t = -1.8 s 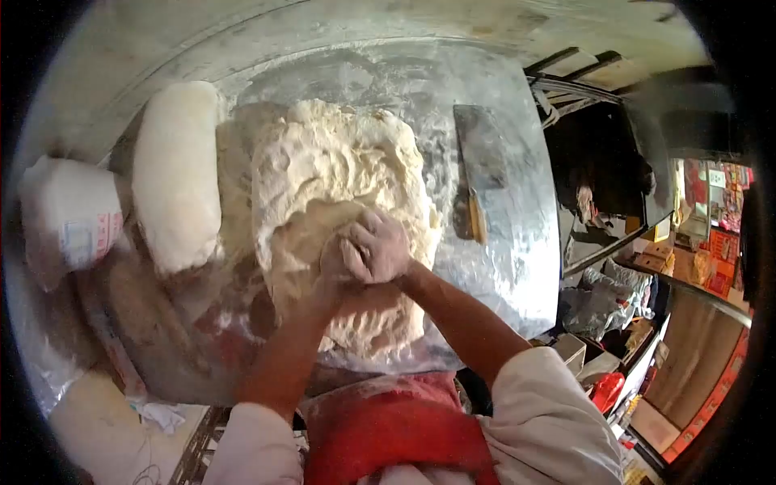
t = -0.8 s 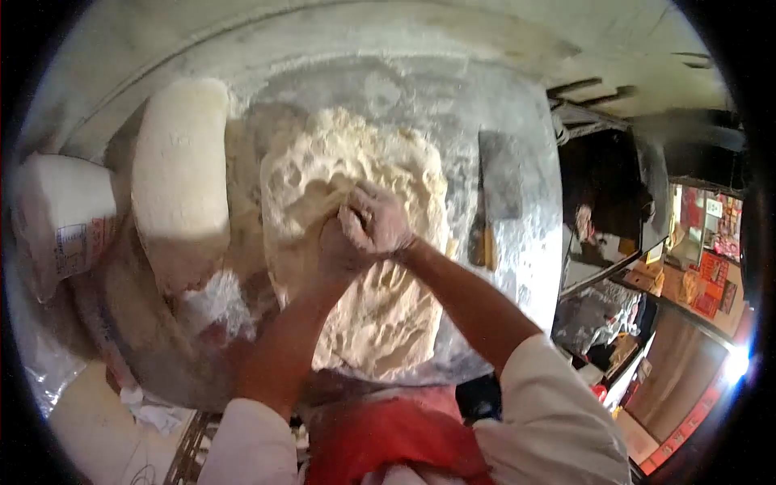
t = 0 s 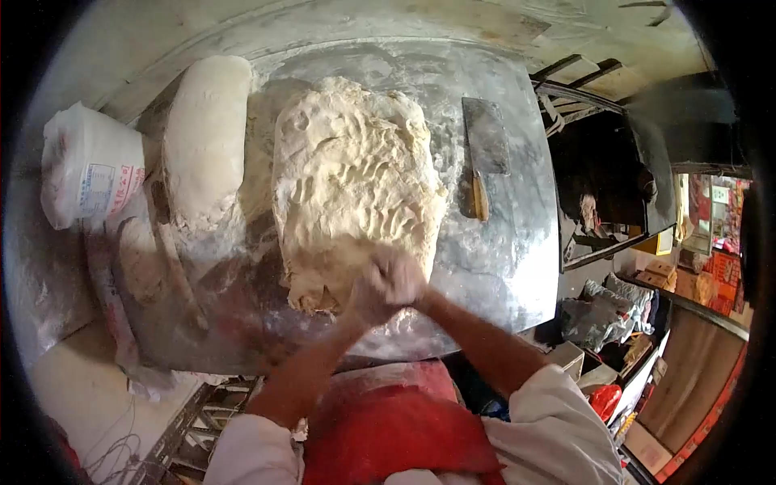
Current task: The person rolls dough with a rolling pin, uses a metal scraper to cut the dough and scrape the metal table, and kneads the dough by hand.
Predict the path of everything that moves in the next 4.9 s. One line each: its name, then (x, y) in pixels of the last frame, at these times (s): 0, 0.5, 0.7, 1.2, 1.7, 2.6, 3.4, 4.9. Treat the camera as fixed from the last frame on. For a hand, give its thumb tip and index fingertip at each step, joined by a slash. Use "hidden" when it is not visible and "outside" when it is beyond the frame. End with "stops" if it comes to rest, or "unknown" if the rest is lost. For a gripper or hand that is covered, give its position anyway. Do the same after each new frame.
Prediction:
large rough slab of dough: (358, 196) (348, 197) (345, 178) (347, 182) (346, 195) (362, 182) (365, 170) (336, 143)
left hand: (407, 273)/(395, 257) (353, 179)/(350, 167) (336, 152)/(330, 140) (341, 219)/(329, 204) (332, 284)/(315, 265) (415, 202)/(409, 185) (404, 109)/(396, 105) (321, 78)/(334, 66)
right hand: (371, 263)/(374, 254) (304, 153)/(311, 158) (299, 128)/(297, 120) (306, 213)/(310, 197) (287, 283)/(288, 273) (398, 173)/(402, 173) (390, 81)/(394, 78) (325, 85)/(324, 63)

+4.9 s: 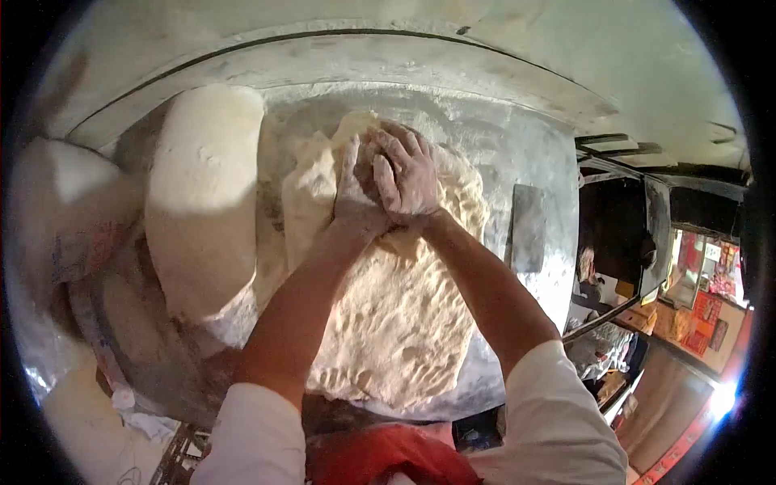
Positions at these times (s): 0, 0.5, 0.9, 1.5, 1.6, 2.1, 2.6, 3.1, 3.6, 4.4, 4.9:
large rough slab of dough: (386, 261) (389, 260) (387, 261) (635, 288) (632, 391) (409, 316) (418, 370) (400, 294) (394, 312) (385, 277) (383, 278)
left hand: (373, 166)/(386, 137) (283, 191)/(274, 166) (302, 213)/(309, 195) outside/(629, 236) outside/(504, 410) (340, 384)/(349, 374) (427, 372)/(439, 348) (438, 302)/(436, 271) (414, 359)/(410, 332) (355, 268)/(342, 238) (342, 325)/(324, 304)
right hand: (373, 170)/(372, 131) (486, 197)/(493, 173) (464, 223)/(445, 208) (723, 265)/(670, 181) (668, 399)/(649, 279) (425, 395)/(435, 372) (458, 391)/(469, 349) (418, 317)/(416, 278) (403, 378)/(397, 351) (319, 274)/(307, 246) (319, 365)/(299, 343)

